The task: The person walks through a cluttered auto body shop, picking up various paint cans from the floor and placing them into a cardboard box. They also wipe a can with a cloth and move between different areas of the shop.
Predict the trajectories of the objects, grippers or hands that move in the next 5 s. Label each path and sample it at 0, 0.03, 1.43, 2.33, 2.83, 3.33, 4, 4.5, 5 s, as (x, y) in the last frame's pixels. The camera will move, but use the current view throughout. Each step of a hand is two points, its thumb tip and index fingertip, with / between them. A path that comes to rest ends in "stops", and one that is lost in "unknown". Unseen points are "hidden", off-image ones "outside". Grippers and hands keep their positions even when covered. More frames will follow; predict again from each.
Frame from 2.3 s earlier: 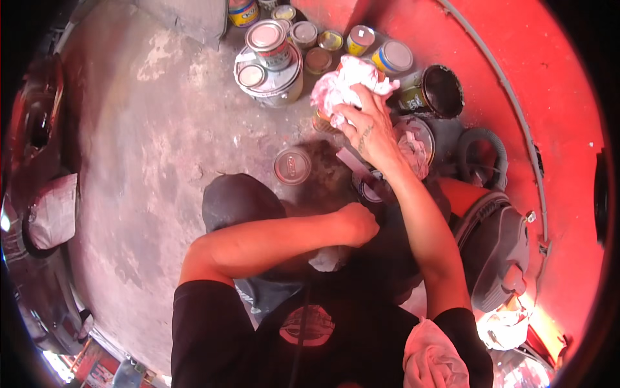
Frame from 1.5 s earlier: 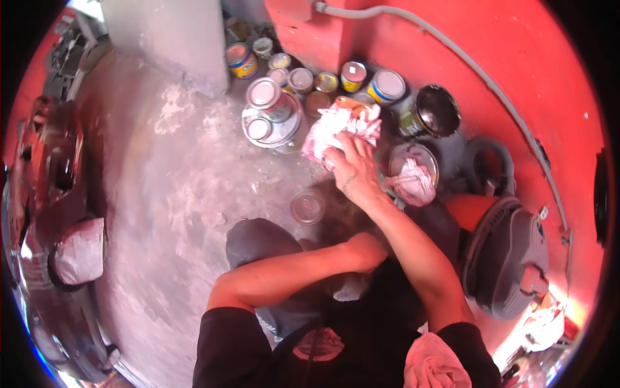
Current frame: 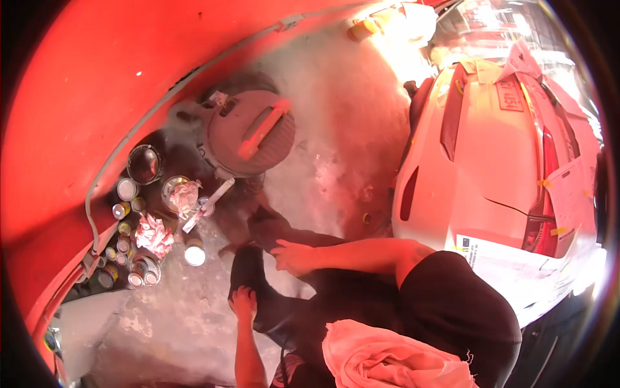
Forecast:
red squeeze tube: hidden hidden hidden (457, 83) (455, 80) (451, 44) (447, 46) (453, 61) (452, 70)
left hand: (253, 290)/(249, 287) (256, 293)/(251, 289) (290, 102)/(284, 107) (346, 22)/(343, 25) (382, 20)/(379, 24) (451, 43)/(447, 45) (447, 45)/(442, 48) (438, 54)/(433, 55) (419, 49)/(416, 49)
right hand: (288, 268)/(280, 268) (294, 271)/(285, 271) (369, 118)/(362, 113) (454, 85)/(456, 88) (457, 81)/(453, 81) (455, 46)/(451, 45) (451, 45)/(447, 46) (454, 60)/(452, 63) (454, 69)/(449, 72)

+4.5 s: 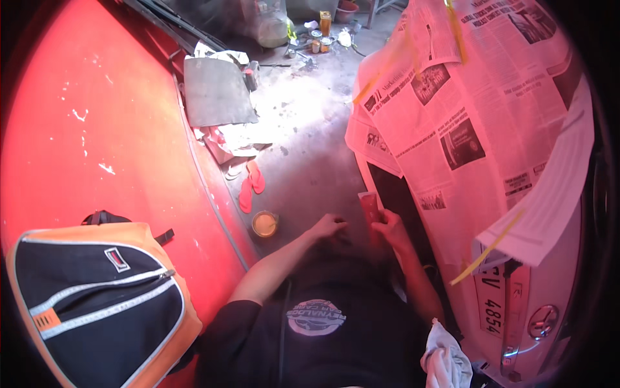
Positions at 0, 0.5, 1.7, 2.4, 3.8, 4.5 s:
red squeeze tube: (371, 215) (380, 204) (351, 26) outside hidden hidden
left hand: (346, 224)/(346, 227) (304, 175)/(303, 177) (264, 74)/(264, 76) (314, 12)/(314, 16) (339, 22)/(338, 26) (318, 44)/(309, 42)
right hand: (373, 225)/(372, 217) (378, 196)/(380, 204) (352, 24)/(351, 29) outside outside outside

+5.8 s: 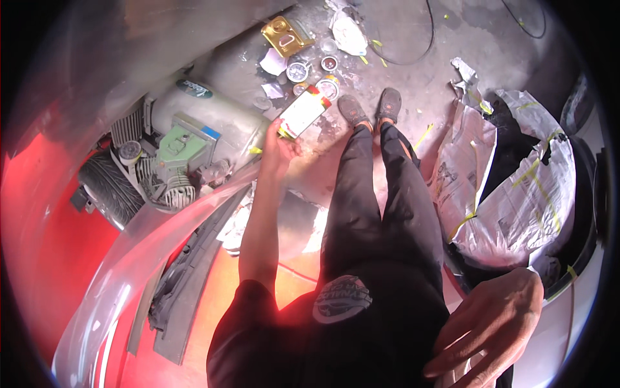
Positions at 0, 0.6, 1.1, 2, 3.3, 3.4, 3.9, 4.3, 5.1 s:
small gold can with yellow label: (303, 113) (312, 145) (286, 173) (391, 270) (384, 323) (380, 327) outside outside (424, 300)
small round gold lid: hidden hidden (270, 180) (364, 294) outside outside outside outside (416, 337)
left hand: (282, 121)/(290, 119) (295, 185)/(290, 161) (275, 179)/(254, 160) (385, 346)/(377, 274) outside outside unknown
right hand: (483, 387)/outside (441, 300)/(422, 250) (442, 229)/(444, 205) (397, 292)/(392, 251) (367, 347)/(362, 352) (363, 348)/(358, 360) outside outside (403, 327)/(455, 341)

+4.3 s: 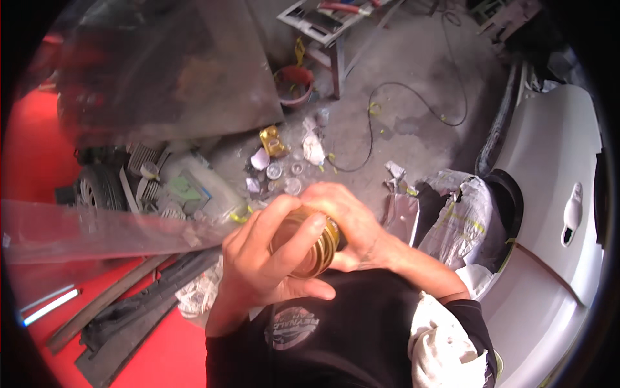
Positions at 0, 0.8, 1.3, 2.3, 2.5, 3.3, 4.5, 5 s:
small gold can with yellow label: (310, 241) (344, 204) (337, 236) (331, 333) (327, 342) (305, 378) outside outside
small round gold lid: (298, 242) (340, 204) (336, 236) (331, 333) (328, 342) (306, 379) outside outside
left hand: (335, 292)/(321, 219) (337, 202)/(334, 158) (331, 234)/(342, 211) (331, 339)/(342, 323) (328, 350)/(340, 332) (329, 376)/(327, 371) outside outside
right hand: (313, 253)/(305, 202) (337, 225)/(356, 185) (319, 247)/(347, 224) (328, 349)/(340, 333) (322, 356)/(333, 343) (302, 383)/(305, 377) outside outside

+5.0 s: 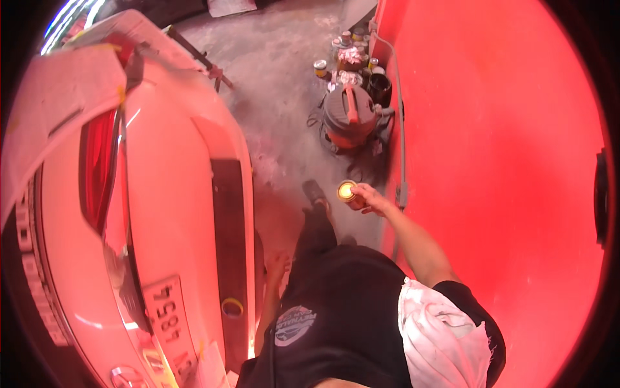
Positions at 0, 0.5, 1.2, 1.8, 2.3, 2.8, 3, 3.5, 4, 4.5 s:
small gold can with yellow label: (351, 195) (341, 99) (283, 23) (309, 17) outside outside outside outside outside outside
small round gold lid: (347, 191) (338, 95) (280, 22) (309, 15) outside outside outside outside outside outside
left hand: (284, 254)/(286, 253) (261, 117)/(264, 118) (238, 81)/(241, 85) (225, 43)/(227, 46) (233, 17)/(233, 21) (248, 10)/(248, 15) outside outside outside outside
right hand: (353, 190)/(355, 188) (342, 90)/(344, 98) (281, 16)/(291, 26) (310, 10)/(309, 18) outside outside outside outside outside outside

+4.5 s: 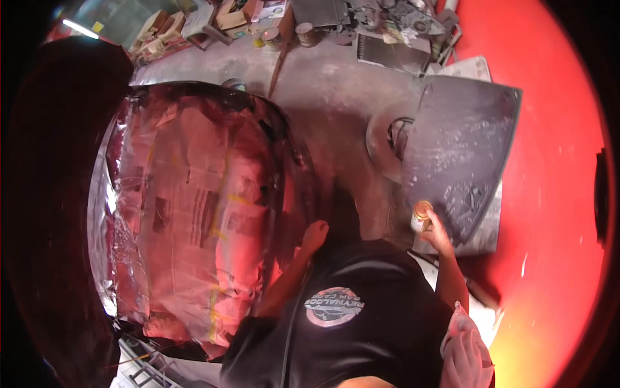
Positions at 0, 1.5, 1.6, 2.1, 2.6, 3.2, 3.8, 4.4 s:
small gold can with yellow label: (420, 215) (335, 18) (331, 12) (303, 1) (292, 24) (299, 30) (302, 31) (284, 18)
small round gold lid: (422, 208) (333, 16) (329, 10) outside (291, 24) (299, 30) (302, 30) (284, 17)
left hand: (327, 226)/(325, 223) (269, 50)/(270, 53) (263, 53)/(264, 57) (266, 47)/(267, 51) (271, 41)/(278, 48) (285, 51)/(287, 56) (276, 48)/(280, 54) (279, 78)/(283, 82)
right hand: (430, 213)/(423, 214) (333, 8)/(339, 18) (330, 3)/(336, 13) outside/(307, 1) (289, 18)/(295, 27) (298, 24)/(304, 35) (301, 25)/(305, 34) (283, 12)/(287, 19)

